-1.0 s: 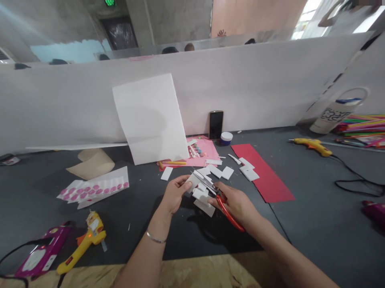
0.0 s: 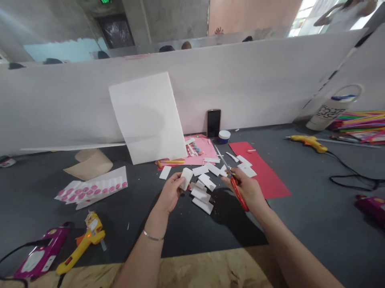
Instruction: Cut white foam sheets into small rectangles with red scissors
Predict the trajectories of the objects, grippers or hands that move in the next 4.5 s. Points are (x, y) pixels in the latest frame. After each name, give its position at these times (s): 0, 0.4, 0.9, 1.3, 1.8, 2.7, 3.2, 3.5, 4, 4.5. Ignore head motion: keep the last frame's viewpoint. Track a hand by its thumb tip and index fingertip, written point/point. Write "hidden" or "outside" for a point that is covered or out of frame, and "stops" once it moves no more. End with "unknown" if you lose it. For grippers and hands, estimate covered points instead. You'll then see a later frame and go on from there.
red and yellow handled scissors: (232, 177) (241, 171) (240, 173) (238, 174) (240, 173) (239, 175) (238, 175) (238, 175) (238, 176) (241, 171)
small trimmed white foam rectangle: (186, 178) (193, 185) hidden hidden hidden hidden hidden hidden hidden hidden
stack of small white foam rectangles: (202, 194) (202, 194) (203, 195) (202, 194) (200, 191) (202, 196) (208, 208) (176, 169) (176, 167) hidden
left hand: (173, 175)/(172, 173) (185, 188)/(185, 179) (186, 183)/(193, 177) (189, 176)/(183, 170) (182, 178)/(183, 176) (180, 197)/(183, 191) (186, 209)/(193, 200) (163, 175)/(164, 170) (162, 171)/(160, 162) (187, 170)/(186, 161)
right hand: (209, 176)/(212, 173) (218, 170)/(221, 166) (215, 170)/(219, 166) (214, 171)/(218, 167) (216, 169)/(219, 166) (215, 171)/(218, 167) (215, 171)/(218, 168) (214, 172)/(218, 168) (215, 171)/(218, 167) (217, 169)/(219, 165)

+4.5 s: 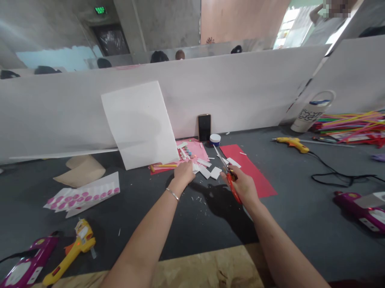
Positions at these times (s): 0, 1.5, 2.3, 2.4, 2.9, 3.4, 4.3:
red and yellow handled scissors: (229, 173) (218, 168) (207, 170) (204, 169) (178, 172) (199, 177) (204, 173)
large white foam sheet: (140, 126) (140, 126) (140, 126) (140, 126) (140, 126) (145, 127) (146, 115)
left hand: (179, 174)/(178, 165) (179, 174)/(180, 170) (144, 183)/(142, 174) (139, 180)/(136, 172) (125, 183)/(127, 179) (120, 159)/(116, 157) (126, 154)/(124, 150)
right hand: (207, 172)/(209, 168) (201, 169)/(203, 163) (190, 172)/(190, 163) (185, 173)/(186, 164) (158, 174)/(162, 167) (184, 179)/(185, 171) (187, 174)/(188, 167)

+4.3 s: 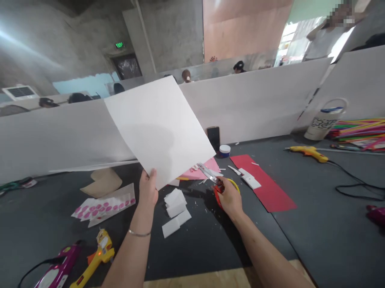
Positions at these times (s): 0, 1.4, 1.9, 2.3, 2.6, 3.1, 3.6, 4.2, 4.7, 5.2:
red and yellow handled scissors: (218, 183) (240, 177) (230, 200) (225, 202) (222, 204) (215, 211) (211, 210) stops
large white foam sheet: (160, 130) (170, 174) (147, 171) (142, 171) (126, 172) (114, 176) (97, 186) (100, 185) (128, 174) (137, 175)
small white foam rectangle: hidden hidden hidden hidden hidden hidden hidden (185, 195) (191, 183) (191, 182)
left hand: (142, 165)/(140, 162) (179, 200)/(181, 197) (164, 182)/(164, 177) (159, 182)/(159, 175) (150, 180)/(149, 173) (144, 185)/(144, 178) (138, 187)/(135, 180) (139, 188)/(134, 180) (153, 191)/(150, 183) (157, 192)/(157, 189)
right hand: (200, 185)/(201, 177) (223, 171)/(220, 171) (215, 194)/(210, 199) unknown

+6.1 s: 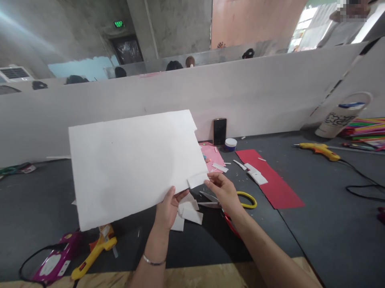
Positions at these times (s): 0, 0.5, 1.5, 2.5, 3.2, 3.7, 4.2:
large white foam sheet: (137, 166) (135, 166) (120, 167) (126, 166) (128, 168) (130, 170) (125, 166)
small white foam rectangle: (197, 180) (200, 179) (194, 182) (193, 184) (194, 184) (209, 174) (197, 185)
left hand: (161, 183)/(158, 173) (160, 183)/(158, 173) (169, 185)/(164, 180) (169, 185)/(162, 176) (172, 186)/(167, 177) (170, 185)/(162, 177) (174, 186)/(167, 178)
right hand: (191, 179)/(193, 175) (193, 177)/(193, 173) (188, 180)/(187, 177) (186, 181)/(186, 179) (187, 181)/(187, 180) (204, 173)/(200, 172) (193, 182)/(190, 178)

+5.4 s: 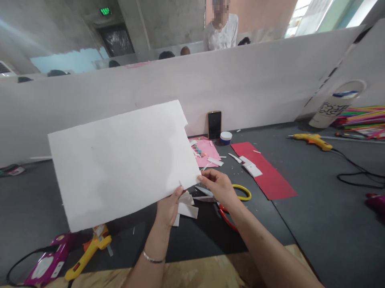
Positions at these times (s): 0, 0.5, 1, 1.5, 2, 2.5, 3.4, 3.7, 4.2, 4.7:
large white foam sheet: (124, 162) (129, 164) (131, 166) (128, 157) (124, 152) (130, 164) (131, 169) (130, 170) (124, 176) (123, 173)
small white foam rectangle: (190, 180) (190, 179) (191, 179) (188, 180) (186, 180) (190, 177) (190, 178) (191, 178) (215, 182) (215, 182)
left hand: (169, 183)/(162, 174) (168, 184)/(160, 173) (173, 186)/(165, 176) (168, 184)/(162, 178) (164, 185)/(156, 178) (169, 184)/(166, 182) (175, 185)/(169, 188) (173, 186)/(166, 187) (168, 185)/(163, 185) (168, 184)/(164, 188)
right hand: (184, 175)/(185, 176) (184, 174)/(185, 177) (184, 173)/(186, 176) (183, 175)/(184, 175) (180, 178)/(180, 176) (185, 173)/(185, 172) (185, 172)/(186, 174) (185, 173)/(185, 174) (208, 170)/(209, 164) (228, 213)/(209, 196)

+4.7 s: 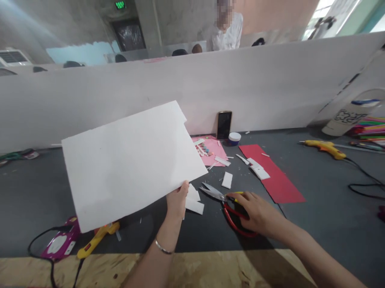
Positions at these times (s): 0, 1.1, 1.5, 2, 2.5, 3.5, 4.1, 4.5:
red and yellow handled scissors: (227, 201) (211, 215) (213, 214) (210, 213) (209, 212) (211, 208) (210, 207) (208, 207)
large white foam sheet: (133, 165) (141, 160) (143, 161) (144, 162) (145, 162) (149, 163) stops
right hand: (233, 213)/(215, 194) (190, 216)/(193, 210) (191, 217)/(193, 208) (190, 217)/(190, 206) (189, 216)/(189, 207) (193, 212)/(192, 208) (191, 210)/(190, 204) (190, 208)/(193, 209)

